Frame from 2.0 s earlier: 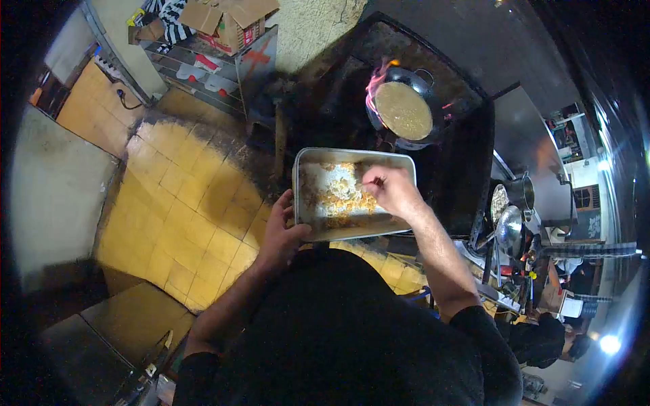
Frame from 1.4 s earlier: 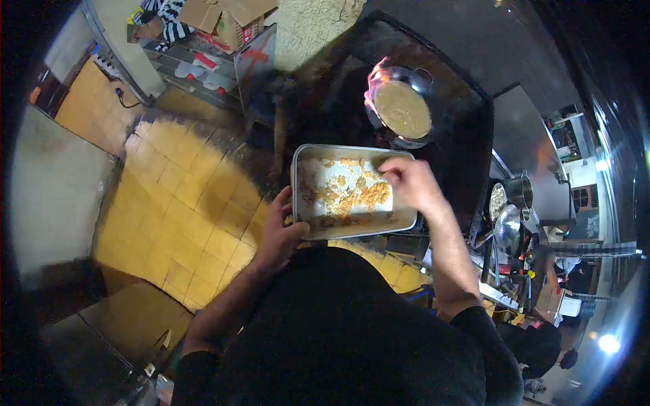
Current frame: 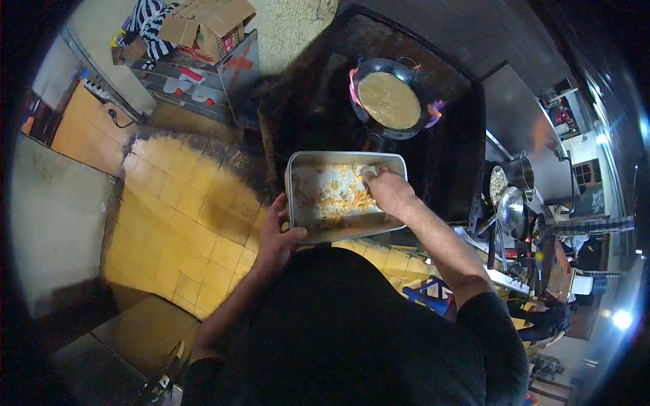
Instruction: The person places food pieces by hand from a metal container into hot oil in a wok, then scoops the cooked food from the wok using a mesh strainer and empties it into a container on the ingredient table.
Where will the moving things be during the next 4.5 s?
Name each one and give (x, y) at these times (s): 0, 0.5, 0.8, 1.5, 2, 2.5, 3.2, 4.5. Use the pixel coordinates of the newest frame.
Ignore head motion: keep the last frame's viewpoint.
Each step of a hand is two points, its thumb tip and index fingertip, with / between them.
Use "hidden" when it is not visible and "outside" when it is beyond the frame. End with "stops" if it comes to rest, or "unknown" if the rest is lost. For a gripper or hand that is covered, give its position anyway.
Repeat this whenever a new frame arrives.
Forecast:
rectangular metal container: (346, 195) (348, 196) (351, 194) (368, 186) (372, 180) (370, 184) (366, 190) (411, 366)
left hand: (302, 229)/(286, 191) (305, 231)/(288, 192) (307, 231)/(291, 191) (326, 222)/(308, 184) (336, 217)/(313, 179) (332, 220)/(310, 184) (324, 227)/(305, 188) (408, 312)/(414, 293)
right hand: (380, 185)/(372, 174) (381, 176)/(377, 169) (378, 190)/(370, 187) (418, 133)/(418, 131) (400, 176)/(397, 162) (406, 166)/(401, 162) (397, 166)/(393, 163) (394, 392)/(405, 393)

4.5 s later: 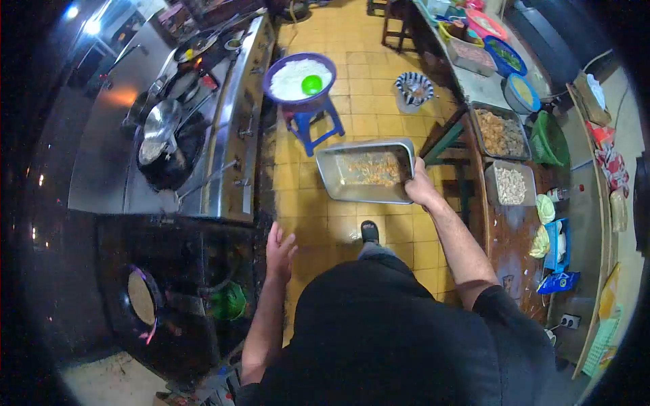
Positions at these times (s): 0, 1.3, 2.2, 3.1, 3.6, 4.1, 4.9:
rectangular metal container: (367, 172) (423, 93) (423, 79) (417, 87) (418, 90) (411, 77) (311, 95)
left hand: (291, 232)/(275, 221) (306, 143)/(304, 142) (308, 132)/(303, 134) (333, 124)/(328, 129) (331, 125)/(330, 131) (338, 144)/(331, 152) (300, 172)/(295, 177)
right hand: (410, 176)/(410, 157) (431, 87)/(431, 92) (430, 71)/(437, 70) (428, 81)/(432, 73) (428, 85)/(432, 76) (419, 75)/(416, 77) (347, 81)/(349, 94)

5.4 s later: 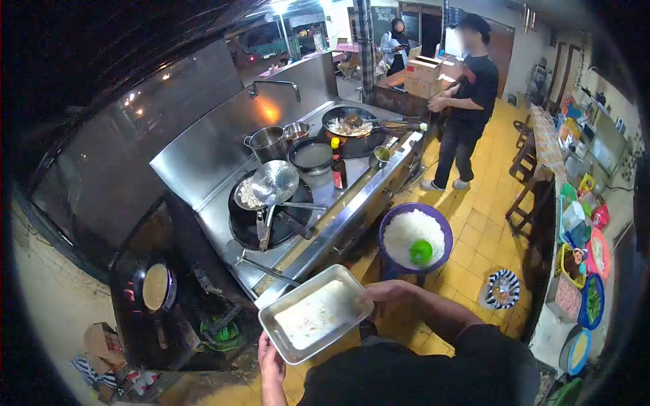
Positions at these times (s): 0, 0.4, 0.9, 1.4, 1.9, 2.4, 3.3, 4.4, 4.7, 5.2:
rectangular metal container: (316, 314) (330, 336) (414, 385) (540, 333) (561, 330) (563, 325) (563, 325) hidden hidden hidden
large perforated steel skimmer: (274, 183) (274, 183) (274, 183) (274, 183) (274, 183) (274, 183) (274, 183) (284, 185) (285, 185) (277, 155)
left hand: (275, 337)/(271, 325) (276, 348)/(282, 331) (375, 384)/(386, 369) (534, 333)/(532, 328) (557, 324)/(555, 318) (349, 382)/(348, 381) outside (255, 399)/(259, 400) (257, 402)/(264, 405) (260, 400)/(265, 402)
right hand: (358, 297)/(357, 305) (370, 344)/(370, 345) outside outside outside (502, 381)/(500, 373) (281, 366)/(284, 353) (287, 231)/(284, 237) (280, 224)/(280, 230) (288, 216)/(294, 216)

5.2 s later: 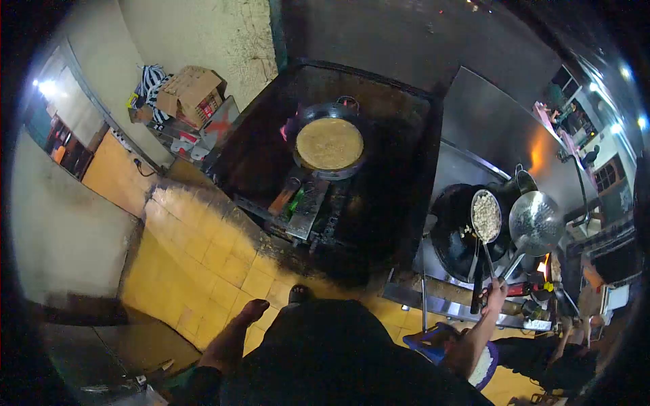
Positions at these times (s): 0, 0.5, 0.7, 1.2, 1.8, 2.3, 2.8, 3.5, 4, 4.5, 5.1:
large perforated steel skimmer: (535, 223) (389, 116) (354, 109) (338, 127) (325, 132) (324, 127) (331, 129) (347, 126) (319, 127) (315, 132) (346, 116)
left hand: (268, 301)/(267, 302) (259, 299)/(260, 300) (243, 307)/(247, 309) (222, 319)/(226, 322) (223, 297)/(226, 302) (202, 261)/(205, 266) (204, 260)/(207, 264) stops
right hand: (496, 275)/(496, 280) (412, 207)/(420, 201) (373, 177)/(384, 170) (342, 186)/(346, 185) (334, 203)/(341, 199) (319, 209)/(328, 205) (327, 199)/(337, 196) (341, 189)/(354, 185) (316, 198)/(329, 192) (316, 201)/(329, 195) (337, 187)/(350, 182)

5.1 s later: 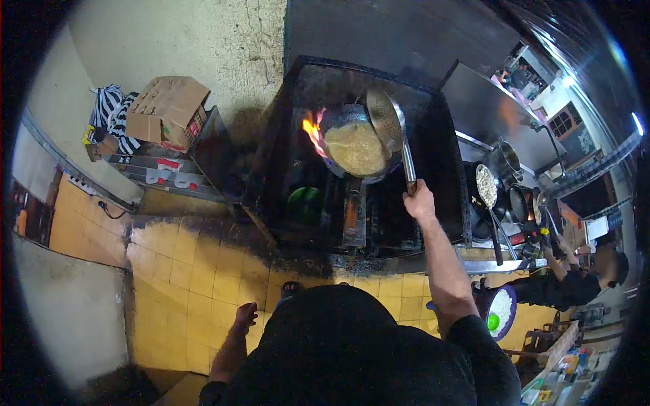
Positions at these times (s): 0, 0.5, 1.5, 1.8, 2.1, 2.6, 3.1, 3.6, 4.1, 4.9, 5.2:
large perforated steel skimmer: (385, 120) (365, 135) (377, 126) (385, 132) (407, 130) (469, 141) (499, 201) (461, 221) (442, 217) (463, 227) (463, 227)
left hand: (255, 300)/(256, 302) (252, 298)/(254, 300) (243, 301)/(244, 301) (264, 316)/(262, 310) (295, 313)/(292, 310) (295, 314)/(294, 313) (306, 309)/(305, 309) (357, 310)/(356, 307) (374, 315)/(371, 314) (362, 327)/(359, 328) (366, 335)/(361, 335)
right hand: (406, 192)/(415, 185) (394, 206)/(402, 196) (395, 205)/(405, 198) (404, 218)/(413, 211) (420, 215)/(425, 210) (466, 209)/(463, 208) (485, 253)/(484, 256) (471, 272)/(468, 272) (456, 279)/(452, 277) (500, 223)/(495, 225) (499, 221)/(497, 225)

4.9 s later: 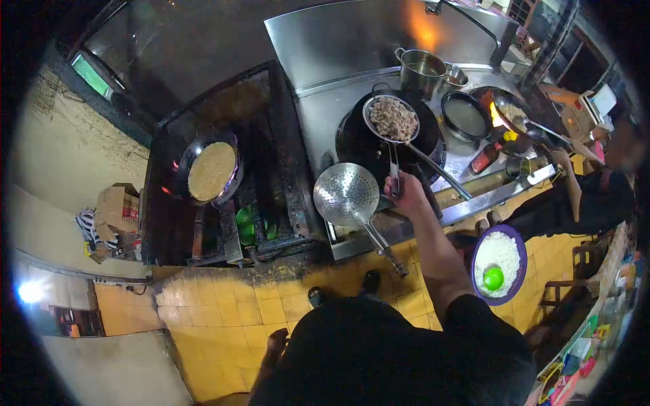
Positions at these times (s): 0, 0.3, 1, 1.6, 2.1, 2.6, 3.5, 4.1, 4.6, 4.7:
wire mesh strainer: (391, 119) (392, 119) (412, 96) (411, 126) (502, 259) outside outside outside stops
left hand: (287, 330)/(287, 331) (293, 338)/(289, 338) (297, 336)/(293, 336) (303, 288)/(299, 290) (345, 268)/(339, 268) (393, 321)/(388, 315) (474, 355)/(471, 352) (480, 369)/(477, 367) (482, 361)/(478, 359) (480, 363)/(476, 361)
right hand: (401, 165)/(391, 171) (395, 164)/(392, 171) (421, 167)/(424, 172) (424, 210)/(425, 210) (423, 374)/(421, 375) outside outside outside outside outside

